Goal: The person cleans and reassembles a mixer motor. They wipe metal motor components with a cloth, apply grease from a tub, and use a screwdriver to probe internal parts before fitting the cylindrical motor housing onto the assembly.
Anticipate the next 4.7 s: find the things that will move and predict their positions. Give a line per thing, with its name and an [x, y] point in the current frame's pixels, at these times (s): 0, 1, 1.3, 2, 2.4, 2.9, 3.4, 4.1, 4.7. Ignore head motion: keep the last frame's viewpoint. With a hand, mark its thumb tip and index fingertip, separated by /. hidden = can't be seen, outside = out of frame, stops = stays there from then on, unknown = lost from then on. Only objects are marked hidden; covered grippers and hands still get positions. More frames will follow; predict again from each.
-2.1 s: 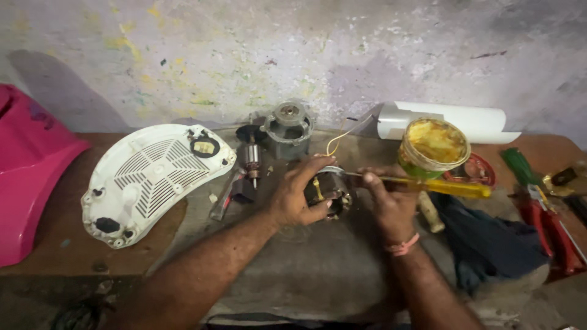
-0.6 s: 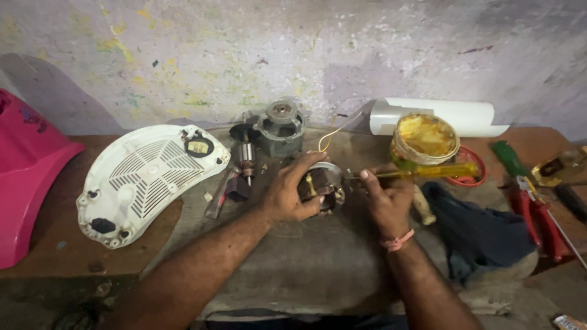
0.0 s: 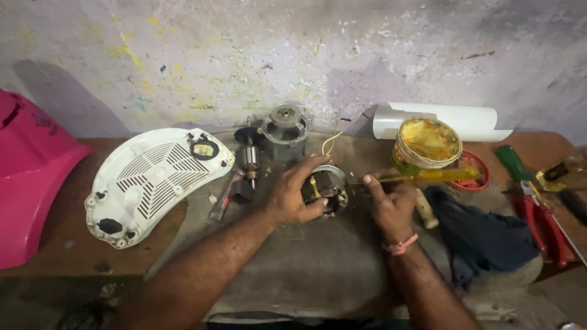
yellow-handled screwdriver: [413, 177] [408, 175] [392, 176] [363, 162] [350, 158] [344, 160] [358, 162] [365, 171] [365, 206]
motor stator with wires: [326, 190] [330, 187] [318, 187] [285, 185] [285, 186] [284, 190] [287, 194] [290, 209] [306, 218]
left hand: [322, 201]/[326, 156] [320, 200]/[324, 156] [322, 201]/[320, 152] [324, 206]/[309, 143] [323, 205]/[308, 143] [322, 204]/[306, 140] [322, 203]/[305, 141] [324, 204]/[322, 169] [328, 209]/[307, 175]
right hand: [366, 174]/[368, 177] [366, 178]/[367, 180] [359, 183]/[361, 183] [351, 164]/[352, 162] [341, 168]/[342, 164] [333, 167]/[334, 164] [339, 164]/[342, 160] [388, 177]/[392, 165] [383, 181]/[382, 171]

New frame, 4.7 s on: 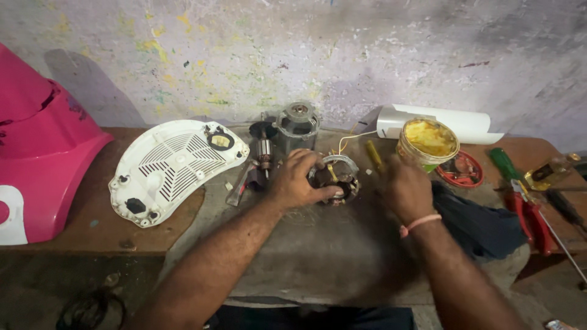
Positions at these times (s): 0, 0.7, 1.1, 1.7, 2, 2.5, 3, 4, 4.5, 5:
motor stator with wires: [336, 179] [342, 184] [344, 185] [351, 190] [351, 190] [342, 182] [338, 178] stops
motor rotor with black fan: [264, 148] [271, 151] [270, 149] [297, 113] [360, 180] [377, 182] [379, 225] [354, 195] [352, 191] [351, 189]
left hand: [339, 194]/[321, 164] [276, 144]/[253, 122] [279, 146]/[245, 115] [299, 131]/[277, 65] [353, 159]/[401, 157] [363, 188]/[390, 145] [341, 149]/[345, 142] [342, 152]/[341, 151] stops
right hand: [388, 171]/[388, 162] [346, 196]/[361, 166] [344, 195]/[361, 167] [365, 186]/[376, 164] [407, 214]/[418, 159] [378, 225]/[417, 188] [381, 272]/[420, 239] [354, 232]/[382, 196] [354, 226]/[375, 187] [355, 223]/[368, 184]

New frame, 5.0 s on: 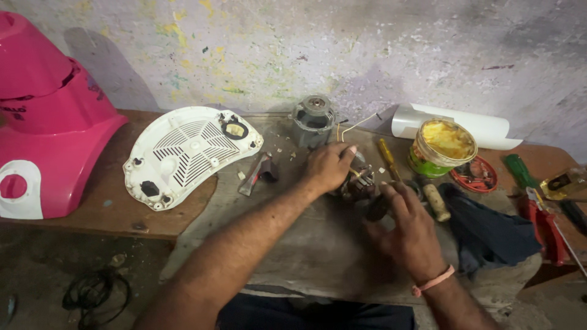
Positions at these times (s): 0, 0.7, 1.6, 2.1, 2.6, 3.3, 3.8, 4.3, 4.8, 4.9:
motor stator with wires: [353, 176] [357, 177] [335, 162] [307, 149] [307, 143] [306, 135] [329, 145] stops
motor rotor with black fan: [363, 188] [381, 183] [363, 166] [367, 167] [369, 170] [368, 166] [355, 163] stops
left hand: [354, 149]/[353, 147] [339, 209]/[364, 140] [330, 194]/[337, 134] [360, 179]/[364, 141] [358, 175]/[367, 138] [355, 170]/[367, 133] [331, 184]/[337, 139] stops
right hand: [367, 222]/[383, 184] [392, 209]/[402, 167] [371, 190]/[375, 151] [367, 189]/[369, 150] [367, 190]/[371, 150] [362, 185]/[367, 146] [362, 188]/[366, 145] [362, 176]/[366, 156] [363, 175]/[367, 156] [364, 162]/[368, 165]

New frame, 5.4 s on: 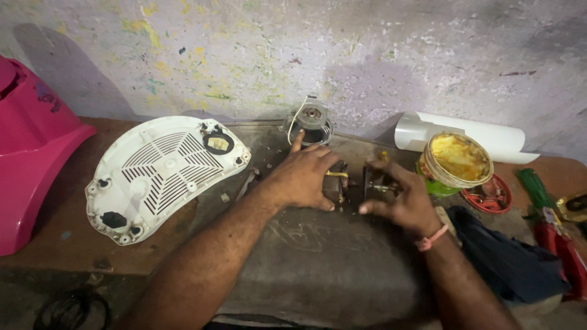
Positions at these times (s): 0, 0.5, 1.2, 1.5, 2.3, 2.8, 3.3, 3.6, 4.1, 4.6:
right hand: [361, 206]/[367, 166] [364, 204]/[371, 165] [378, 183]/[381, 154] [366, 206]/[377, 157] [384, 184]/[388, 178] [388, 187]/[393, 187] [394, 179]/[401, 196] [392, 186]/[398, 188] [394, 180]/[399, 195] [418, 170]/[415, 164]

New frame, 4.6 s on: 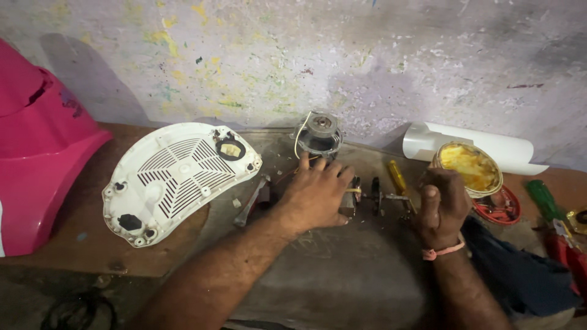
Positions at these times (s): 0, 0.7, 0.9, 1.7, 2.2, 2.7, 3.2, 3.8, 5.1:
cylindrical metal motor housing: [320, 137] [318, 135] [317, 133] [384, 129] [425, 156] [473, 207] [422, 201] [391, 192] [380, 191]
left hand: [344, 224]/[349, 168] [340, 227]/[345, 171] [339, 226]/[343, 173] [338, 222]/[335, 168] [338, 219]/[335, 165] [338, 220]/[339, 162] stops
right hand: [431, 182]/[428, 176] [318, 150]/[332, 105] [316, 145]/[326, 109] [369, 157]/[399, 117] [403, 184]/[455, 155] [531, 223]/[518, 194] [468, 207]/[461, 189] [438, 193]/[422, 189] [424, 193]/[409, 192]

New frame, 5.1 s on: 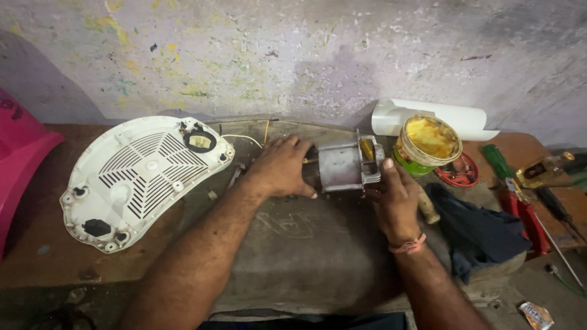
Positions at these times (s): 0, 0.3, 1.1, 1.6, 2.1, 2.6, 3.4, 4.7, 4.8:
motor stator with wires: [310, 170] [309, 170] [303, 172] [304, 171] [300, 171] [301, 170] [307, 171] [329, 157] [339, 155]
cylindrical metal motor housing: [349, 165] [348, 164] [336, 168] [333, 166] [330, 166] [337, 165] [341, 167] [364, 160] [372, 159]
left hand: [313, 197]/[308, 140] [312, 197]/[307, 141] [313, 205]/[314, 131] [316, 202]/[310, 135] [310, 204]/[311, 129] [303, 201]/[301, 134] [312, 202]/[313, 135] [318, 147]/[308, 146] [309, 141]/[305, 138]
right hand: [390, 162]/[377, 164] [389, 160]/[375, 165] [372, 162]/[361, 166] [366, 167]/[360, 157] [363, 169]/[356, 159] [372, 157]/[358, 160] [350, 163]/[349, 160] [383, 159]/[357, 154] [391, 159]/[361, 151]

